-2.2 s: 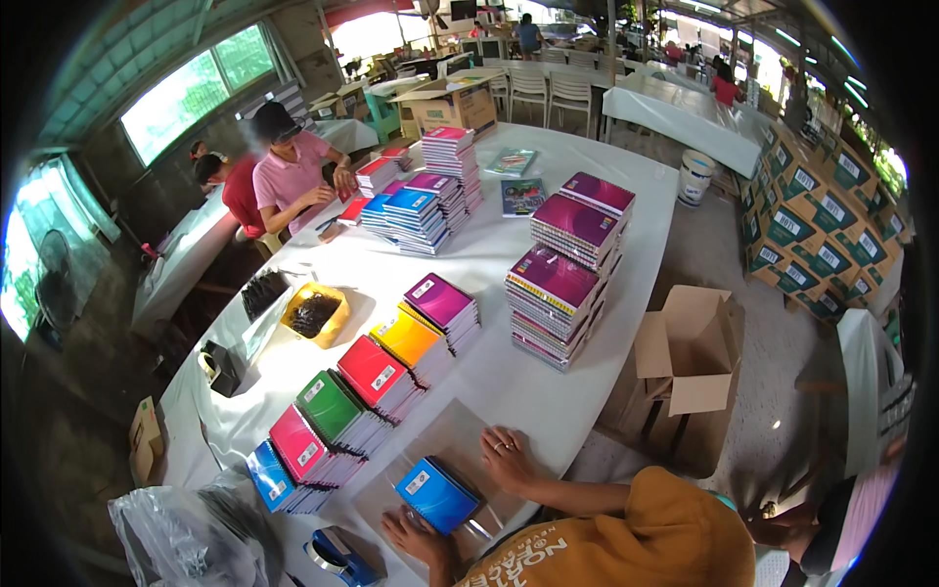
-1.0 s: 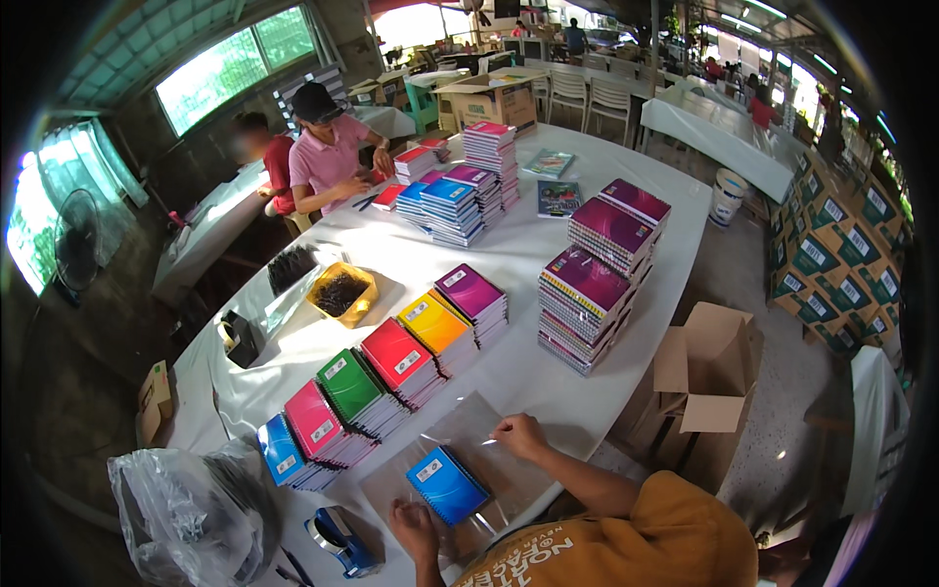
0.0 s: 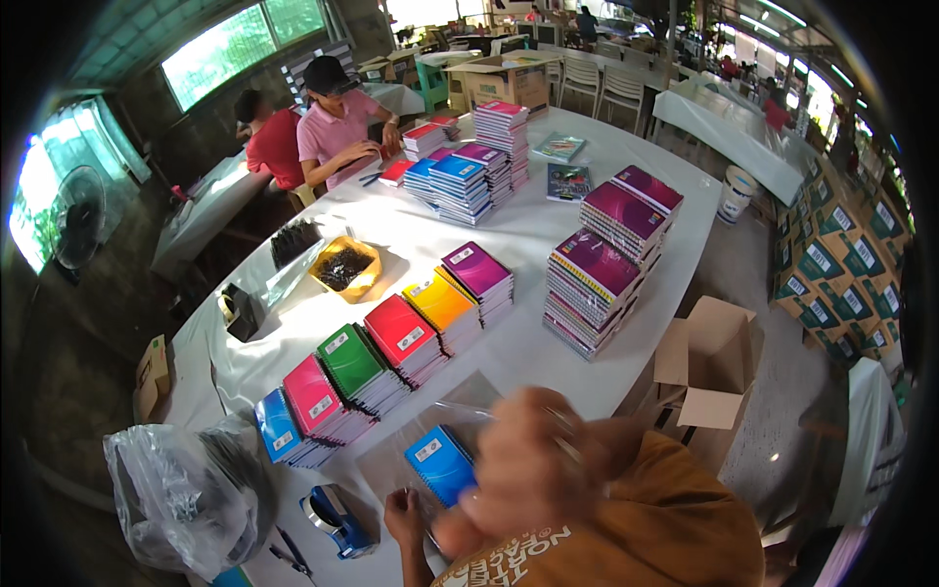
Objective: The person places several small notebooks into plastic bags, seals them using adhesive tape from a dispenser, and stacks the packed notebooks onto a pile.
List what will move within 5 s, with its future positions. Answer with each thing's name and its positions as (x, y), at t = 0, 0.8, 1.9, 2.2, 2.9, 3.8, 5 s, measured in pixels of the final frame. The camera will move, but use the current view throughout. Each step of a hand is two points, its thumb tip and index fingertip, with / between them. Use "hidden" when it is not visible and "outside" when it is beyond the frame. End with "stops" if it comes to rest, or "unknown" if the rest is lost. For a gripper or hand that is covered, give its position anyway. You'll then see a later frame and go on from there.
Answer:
clear plastic wrapper: (445, 462) (465, 461) (457, 459) (454, 466) (458, 464) (450, 466) (445, 474)
left hand: (410, 494)/(407, 495) (418, 494)/(420, 497) (393, 493)/(392, 494) (394, 489)/(376, 487) (406, 491)/(391, 482) (467, 476)/(452, 462) (439, 477)/(415, 453)
right hand: (442, 508)/(462, 499) (505, 419)/(509, 418) (487, 411)/(479, 406) (482, 422)/(475, 415) (498, 421)/(491, 405) (451, 473)/(450, 474) (443, 480)/(447, 476)

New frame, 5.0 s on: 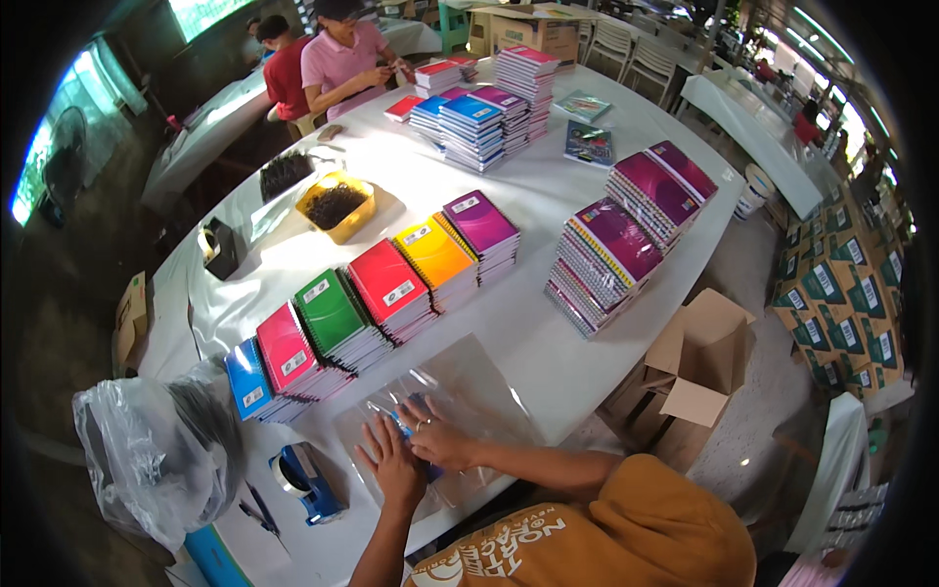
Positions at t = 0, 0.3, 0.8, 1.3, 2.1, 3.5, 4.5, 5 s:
bundle of small spiral notebooks with blue top cover: (412, 439) (419, 432) (422, 439) (422, 437) (422, 437) (390, 432) stops
clear plastic wrapper: (417, 443) (425, 436) (436, 440) (430, 439) (428, 441) (399, 438) (409, 442) (408, 443)
left hand: (410, 447)/(386, 419) (423, 449)/(390, 422) (295, 511)/(284, 507) (338, 545)/(347, 542) (395, 442)/(374, 436) (396, 434)/(394, 417) (335, 549)/(342, 544) (404, 444)/(422, 463)
right hand: (414, 451)/(419, 445) (419, 450)/(427, 445) (449, 447)/(443, 455) (449, 446)/(407, 420) (433, 431)/(427, 366) (410, 440)/(401, 423) (415, 437)/(408, 437) (418, 445)/(405, 443)

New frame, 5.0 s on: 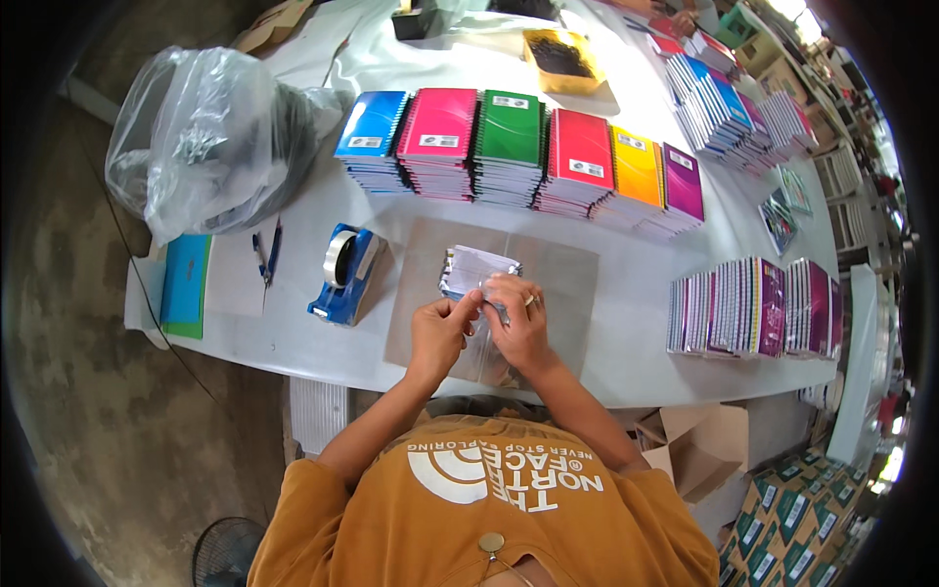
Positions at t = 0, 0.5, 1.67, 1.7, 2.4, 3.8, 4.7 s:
bundle of small spiral notebooks with blue top cover: (478, 279) (461, 268) (468, 271) (468, 272) (471, 269) (464, 259) (465, 261)
clear plastic wrapper: (480, 293) (465, 293) (468, 271) (468, 271) (471, 269) stops
left hand: (476, 291)/(473, 320) (483, 354)/(481, 349) (464, 300)/(466, 274) (469, 303)/(471, 276) (434, 176)/(441, 166) (319, 284)/(326, 289) (469, 279)/(474, 309)
right hand: (486, 303)/(482, 291) (451, 284)/(468, 208) (487, 256)/(509, 229) (487, 256)/(510, 229) (471, 294)/(466, 267) (480, 283)/(477, 284) (479, 288)/(474, 277)

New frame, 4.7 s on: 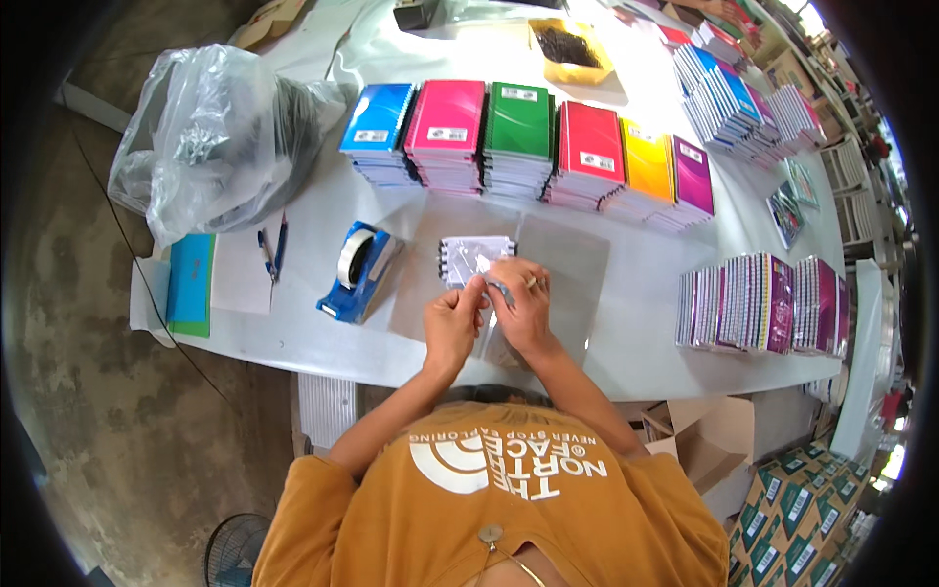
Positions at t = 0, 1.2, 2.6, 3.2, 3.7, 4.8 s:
bundle of small spiral notebooks with blue top cover: (478, 264) (816, 338) (817, 306) (844, 311) stops
clear plastic wrapper: (478, 267) (803, 326) (809, 303) (843, 311) stops
stack of wrapped purple notebooks: (735, 304) (735, 304) (778, 310) (807, 316) stops
left hand: (480, 280)/(486, 309) (740, 298)/(787, 264) (762, 298)/(727, 288) (728, 316)/(711, 306) (441, 354)/(406, 357) (375, 312)/(337, 299)
right hand: (491, 288)/(486, 278) (752, 368)/(795, 352) (842, 310)/(856, 300) (858, 313)/(872, 306) (794, 511)/(778, 525) (507, 343)/(501, 321)

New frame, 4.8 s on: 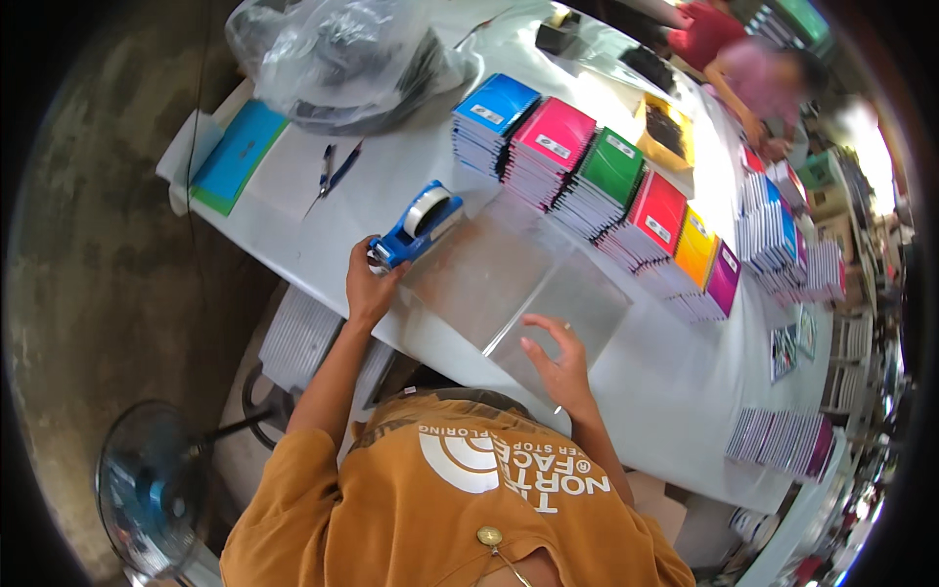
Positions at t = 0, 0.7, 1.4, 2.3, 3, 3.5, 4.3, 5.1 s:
blue tape dispenser: (417, 227) (414, 216) (423, 202) (422, 200) (416, 205) (414, 217) (416, 234) (416, 227)
left hand: (406, 266)/(375, 238) (415, 256)/(407, 228) (423, 234)/(421, 219) (417, 229)/(420, 215) (412, 235)/(412, 216) (413, 266)/(404, 248) (428, 279)/(413, 258) (426, 273)/(413, 258)
right hand: (526, 343)/(528, 322) (450, 227)/(448, 205) (454, 225)/(453, 206) (441, 222)/(449, 203) (440, 225)/(452, 206) (424, 260)/(444, 236) (429, 275)/(447, 260) (427, 268)/(445, 252)

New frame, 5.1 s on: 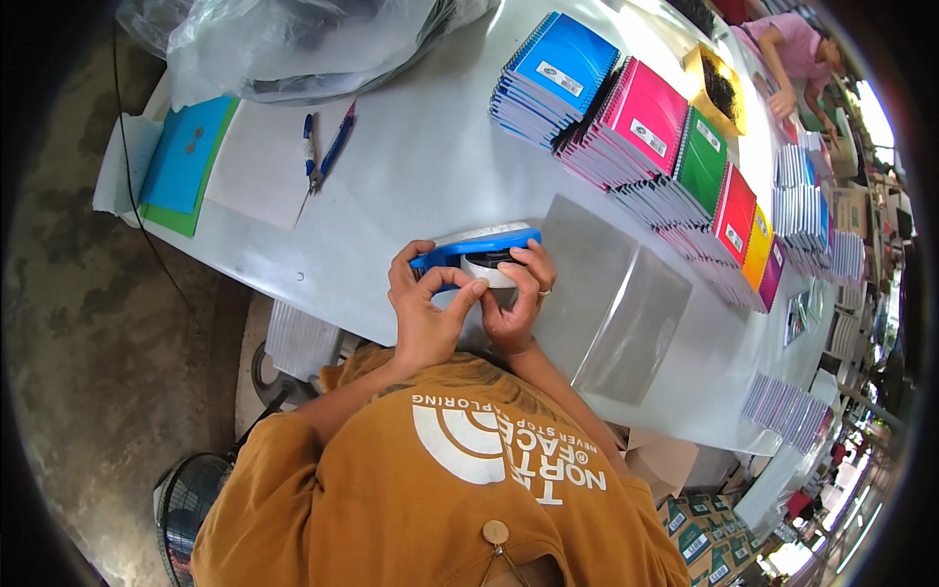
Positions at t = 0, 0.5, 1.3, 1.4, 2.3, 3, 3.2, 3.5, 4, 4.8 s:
left hand: (477, 290)/(456, 270) (476, 285)/(455, 266) (456, 272)/(453, 261) (454, 270)/(452, 262) (460, 271)/(447, 255) (444, 253)/(447, 236) (450, 263)/(452, 248) (445, 258)/(443, 250) (451, 262)/(445, 254) (463, 264)/(456, 254)
right hand: (475, 281)/(503, 267) (473, 279)/(502, 263) (472, 279)/(502, 260) (471, 278)/(502, 259) (469, 274)/(502, 248) (470, 267)/(506, 240) (469, 268)/(505, 242) (466, 268)/(498, 240) (468, 265)/(499, 239) (473, 267)/(506, 241)

